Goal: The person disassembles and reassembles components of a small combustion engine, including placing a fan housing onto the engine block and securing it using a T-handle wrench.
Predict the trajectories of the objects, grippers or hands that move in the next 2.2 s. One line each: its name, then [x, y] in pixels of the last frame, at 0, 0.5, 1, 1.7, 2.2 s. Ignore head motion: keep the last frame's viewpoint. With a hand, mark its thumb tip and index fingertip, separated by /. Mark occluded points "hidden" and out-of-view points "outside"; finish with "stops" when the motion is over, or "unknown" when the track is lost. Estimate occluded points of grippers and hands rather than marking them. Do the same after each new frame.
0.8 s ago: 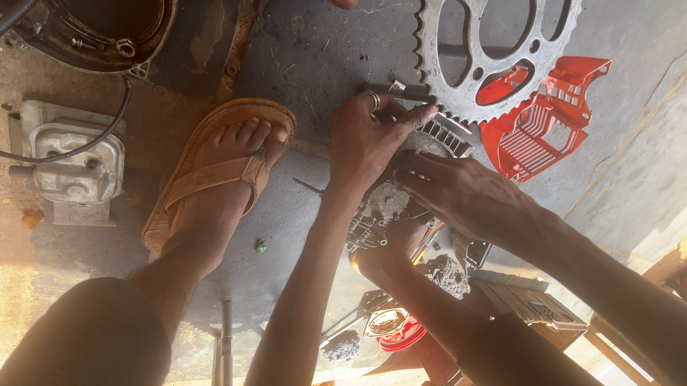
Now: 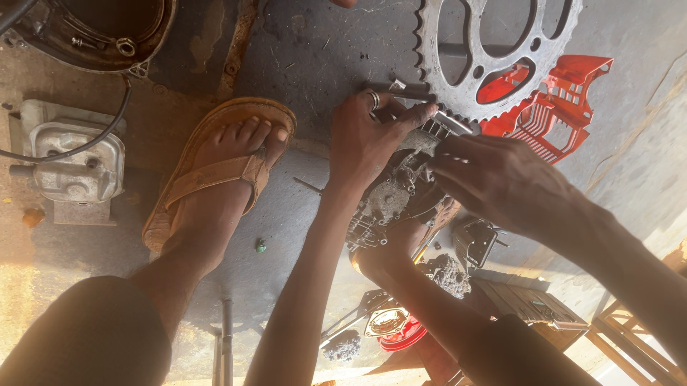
round grey metal flywheel: hidden hidden hidden [458, 222] [413, 198]
right hand: [434, 186]/[428, 171] [451, 199]/[466, 161] [426, 200]/[448, 142] [429, 266]/[447, 191] [391, 243]/[401, 153]

